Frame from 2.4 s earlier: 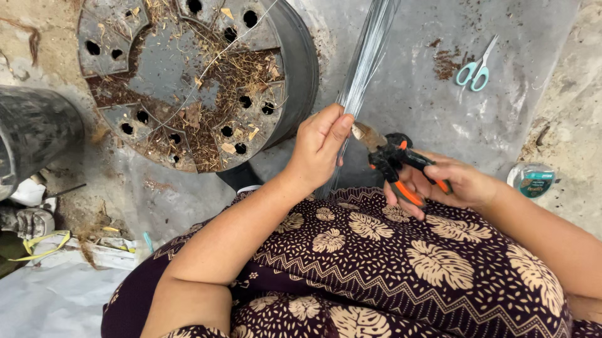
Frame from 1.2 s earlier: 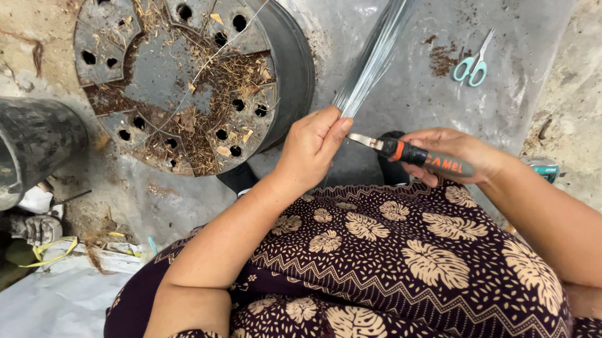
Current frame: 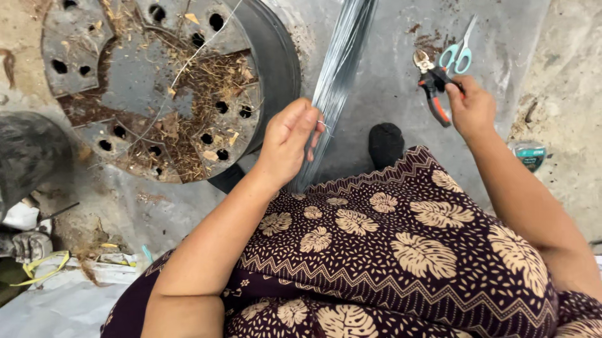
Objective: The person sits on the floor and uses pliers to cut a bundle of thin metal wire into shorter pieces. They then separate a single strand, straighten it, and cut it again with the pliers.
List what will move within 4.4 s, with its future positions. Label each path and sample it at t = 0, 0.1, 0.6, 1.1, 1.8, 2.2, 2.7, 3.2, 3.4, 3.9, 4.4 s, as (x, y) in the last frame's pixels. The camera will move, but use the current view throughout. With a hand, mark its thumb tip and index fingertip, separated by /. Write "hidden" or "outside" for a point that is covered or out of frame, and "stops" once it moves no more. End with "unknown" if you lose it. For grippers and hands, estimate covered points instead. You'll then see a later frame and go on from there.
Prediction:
coil of thin silver wire: (333, 80) (334, 78) (343, 79) (362, 84) (384, 102) (387, 99) (381, 90) (350, 84) (358, 85) (376, 89) (384, 94)
black and orange cutting pliers: (435, 83) (432, 84) (410, 100) (425, 101) stops
left hand: (313, 111)/(319, 130) (307, 111)/(320, 129) (329, 140)/(331, 133) (345, 153)/(330, 147) (352, 172)/(346, 163) (351, 167)/(346, 158) (348, 151)/(338, 148) (334, 140)/(332, 145) (336, 142)/(336, 151) (343, 148)/(346, 154) (347, 156)/(345, 157)
right hand: (442, 86)/(448, 84) (438, 91)/(449, 81) (404, 110)/(412, 92) (355, 141)/(354, 161) (365, 171)/(359, 178) (368, 165)/(375, 163) (367, 144)/(386, 151) (370, 151)/(369, 147) (360, 142)/(353, 154) (356, 159)/(352, 160) (367, 158)/(366, 156)

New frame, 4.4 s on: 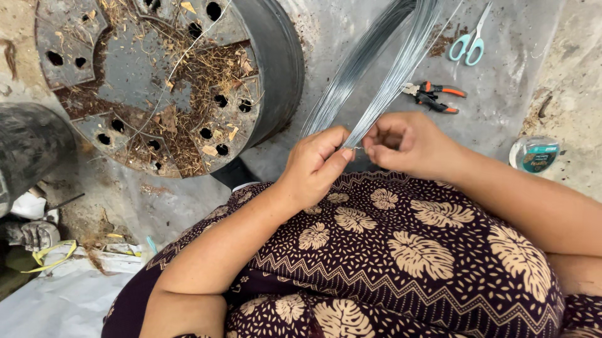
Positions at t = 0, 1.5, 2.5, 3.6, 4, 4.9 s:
coil of thin silver wire: (389, 86) (396, 88) (393, 83) (378, 79) stops
left hand: (350, 151)/(348, 152) (355, 148)/(351, 161) (357, 141)/(354, 159) (347, 132)/(350, 152) stops
right hand: (371, 153)/(370, 151) (371, 140)/(361, 132) (379, 155)/(386, 154) (370, 147)/(371, 141) (358, 166)/(376, 164) (371, 124)/(372, 128)

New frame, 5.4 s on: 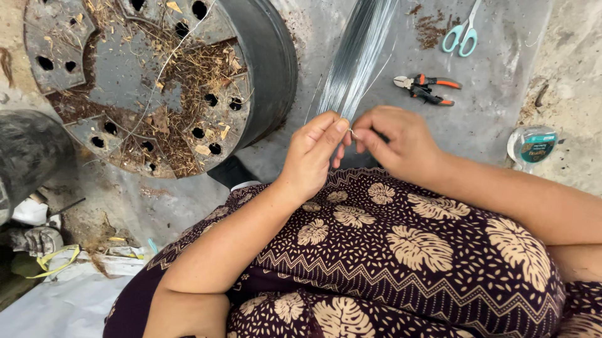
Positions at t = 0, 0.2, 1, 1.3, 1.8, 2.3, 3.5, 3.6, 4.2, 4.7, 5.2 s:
coil of thin silver wire: (358, 71) (367, 70) (366, 70) (379, 73) (397, 77) (373, 75) (391, 81) (393, 80) (373, 71) (392, 31) (395, 27)
left hand: (343, 122)/(347, 141) (351, 122)/(349, 142) (349, 120)/(352, 143) (355, 124)/(358, 144) (364, 130)/(368, 151) (356, 127)/(363, 147) (358, 141)/(363, 156) (361, 141)/(364, 157) (362, 125)/(362, 136) (459, 51)/(448, 49) (455, 44)/(436, 37)
right hand: (360, 135)/(361, 135) (359, 150)/(367, 147) (363, 142)/(378, 140) (377, 137)/(361, 138) (371, 143)/(378, 135) (371, 130)/(379, 123) (378, 142)/(388, 140) (379, 139)/(391, 136) (390, 135)/(397, 113) (278, 278)/(217, 234) (337, 221)/(310, 189)

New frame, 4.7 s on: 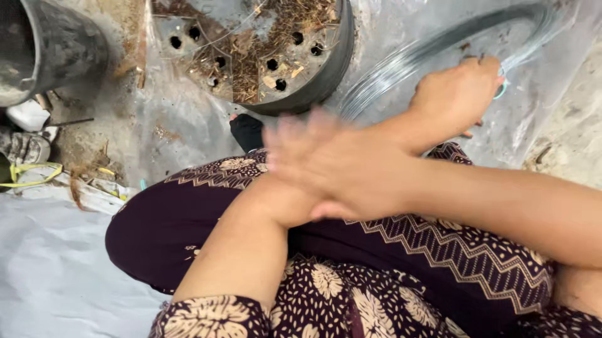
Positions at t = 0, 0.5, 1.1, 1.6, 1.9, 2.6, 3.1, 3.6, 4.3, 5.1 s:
coil of thin silver wire: (442, 56) (444, 55) (428, 59) (431, 59) (428, 59) (441, 73) (424, 57) (432, 68) (426, 71) (434, 85)
black and orange cutting pliers: (460, 112) (460, 112) (460, 112) (460, 112) (460, 112) (460, 112) (436, 121) (450, 126) (436, 160) (438, 149)
left hand: (495, 88)/(483, 87) (490, 85)/(475, 76) (480, 73)/(463, 69) (473, 85)/(454, 83) (470, 86)/(449, 84) (431, 95)/(411, 97) (393, 99)/(392, 100) (392, 114)/(385, 112) (383, 112)/(369, 127) (386, 120)/(367, 133)
right hand: (300, 216)/(266, 152) (355, 195)/(341, 158) (351, 191)/(345, 156) (338, 197)/(327, 167) (333, 189)/(332, 145) (485, 124)/(495, 121) (434, 137)/(442, 123) (463, 145)/(448, 137) (466, 177)/(459, 182) (465, 171)/(456, 171)

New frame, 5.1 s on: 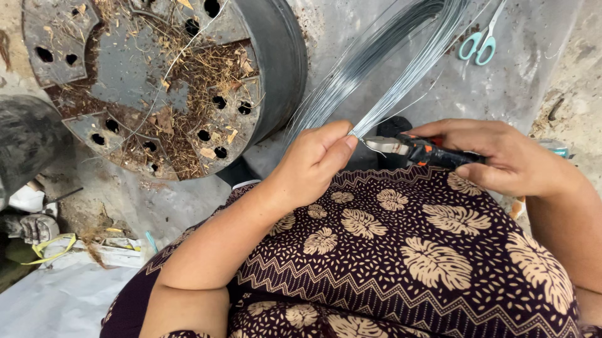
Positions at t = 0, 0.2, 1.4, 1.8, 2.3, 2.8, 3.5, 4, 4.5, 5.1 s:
coil of thin silver wire: (400, 86) (401, 88) (404, 101) (405, 101) (409, 103) (403, 93) (401, 82) (389, 73) (377, 71) (374, 71)
black and orange cutting pliers: (423, 151) (423, 151) (431, 147) (428, 144) (426, 148) (419, 153) (401, 171) (398, 167) (391, 159) (390, 157)
left hand: (355, 140)/(339, 155) (357, 140)/(341, 153) (361, 145)/(346, 156) (361, 145)/(345, 155) (363, 148)/(347, 159) (364, 136)/(354, 146) (360, 128)/(347, 149) (353, 122)/(341, 144) (352, 116)/(346, 137) (354, 114)/(359, 135)
right hand: (459, 171)/(450, 166) (455, 172)/(447, 161) (460, 169)/(465, 159) (457, 165)/(439, 142) (456, 167)/(456, 147) (418, 177)/(408, 138) (421, 175)/(393, 186) (419, 153)/(384, 168) (401, 212)/(396, 152) (396, 198)/(378, 169)

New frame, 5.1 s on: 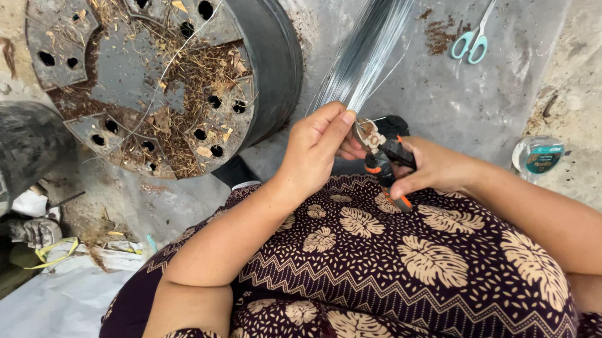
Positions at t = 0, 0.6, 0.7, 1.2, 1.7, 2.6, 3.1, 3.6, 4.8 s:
coil of thin silver wire: (367, 71) (341, 82) (339, 80) (343, 79) (347, 81) (334, 80) (345, 80) (343, 81) (352, 70)
black and orange cutting pliers: (387, 157) (383, 147) (384, 138) (386, 142) (367, 142) (376, 129) (399, 131) (409, 120) (410, 124)
left hand: (348, 113)/(353, 134) (333, 107)/(345, 127) (330, 102)/(340, 125) (335, 107)/(345, 130) (339, 111)/(349, 135) (331, 105)/(352, 121) (339, 113)/(355, 133) (338, 111)/(352, 132) (355, 95)/(364, 114)
right hand: (392, 196)/(374, 168) (393, 163)/(387, 138) (404, 153)/(399, 132) (411, 133)/(378, 133) (394, 145)/(374, 148) (376, 166)/(384, 102) (412, 149)/(380, 128) (423, 148)/(412, 121) (432, 147)/(418, 91)

